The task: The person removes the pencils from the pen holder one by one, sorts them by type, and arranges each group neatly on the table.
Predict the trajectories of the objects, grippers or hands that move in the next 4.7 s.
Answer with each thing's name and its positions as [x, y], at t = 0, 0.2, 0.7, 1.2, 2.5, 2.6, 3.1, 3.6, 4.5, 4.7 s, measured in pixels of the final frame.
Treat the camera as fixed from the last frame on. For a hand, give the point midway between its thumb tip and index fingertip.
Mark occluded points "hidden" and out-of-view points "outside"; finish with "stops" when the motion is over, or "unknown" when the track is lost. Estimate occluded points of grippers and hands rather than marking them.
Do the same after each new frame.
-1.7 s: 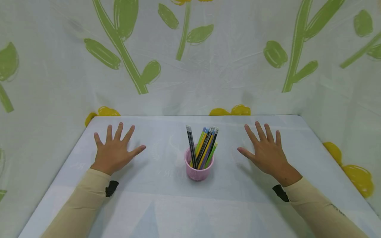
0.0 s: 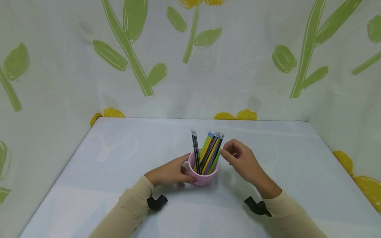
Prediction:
green pencil: [215, 162] [215, 162] [215, 162] [214, 161] [217, 161] [217, 159] [222, 155] [234, 150] [239, 153] [237, 154]
right hand: [220, 152] [219, 154] [217, 158] [215, 159] [219, 156] [220, 156] [227, 150] [238, 140] [238, 137] [234, 138]

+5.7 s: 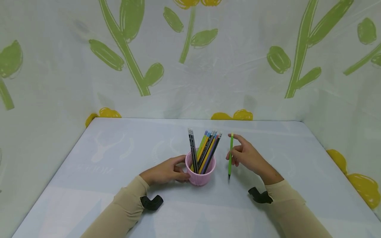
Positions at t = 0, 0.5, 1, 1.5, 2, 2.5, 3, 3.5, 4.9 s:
green pencil: [230, 156] [230, 158] [230, 160] [230, 163] [230, 165] stops
right hand: [229, 143] [230, 145] [228, 148] [227, 152] [226, 155] [226, 155] [221, 151] [217, 145] [211, 150]

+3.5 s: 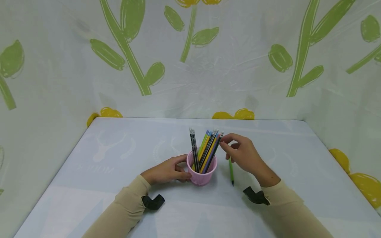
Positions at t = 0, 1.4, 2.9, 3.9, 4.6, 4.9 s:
purple pencil with orange eraser: [213, 153] [212, 153] [231, 143] [238, 149] [235, 158] [235, 162]
right hand: [219, 144] [212, 149] [235, 135] [237, 132] [233, 138] [232, 142]

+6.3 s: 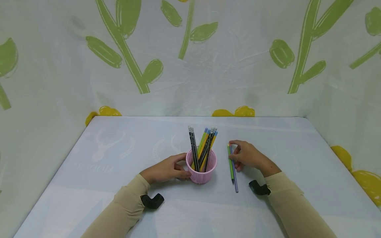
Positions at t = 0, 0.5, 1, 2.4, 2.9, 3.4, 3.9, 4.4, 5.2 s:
yellow pencil with blue eraser: [209, 151] [209, 151] [209, 151] [209, 151] [209, 152] [210, 154] [210, 154] [215, 151] [238, 141]
right hand: [228, 150] [227, 150] [224, 145] [214, 141] [214, 140] [216, 141] [212, 147] [219, 143] [246, 130]

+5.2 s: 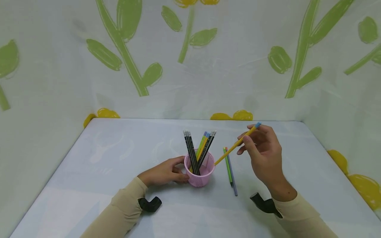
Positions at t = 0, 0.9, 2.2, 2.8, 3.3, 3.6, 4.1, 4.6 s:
yellow pencil with blue eraser: [237, 144] [237, 153] [235, 167] [236, 170] stops
right hand: [245, 134] [235, 135] [230, 149] [229, 153] [228, 154] [228, 155] [227, 155] [227, 151]

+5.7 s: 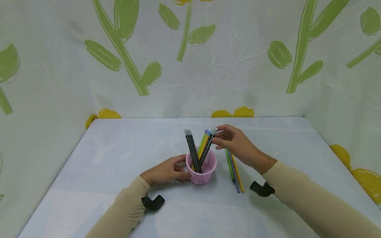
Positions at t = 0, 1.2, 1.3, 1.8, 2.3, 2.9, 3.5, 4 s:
yellow pencil with blue eraser: [202, 149] [201, 150] [201, 150] [202, 150] [203, 147] [206, 140] [211, 135] [214, 134]
right hand: [212, 135] [204, 142] [204, 142] [204, 142] [206, 139] [211, 130] [215, 125] [220, 122]

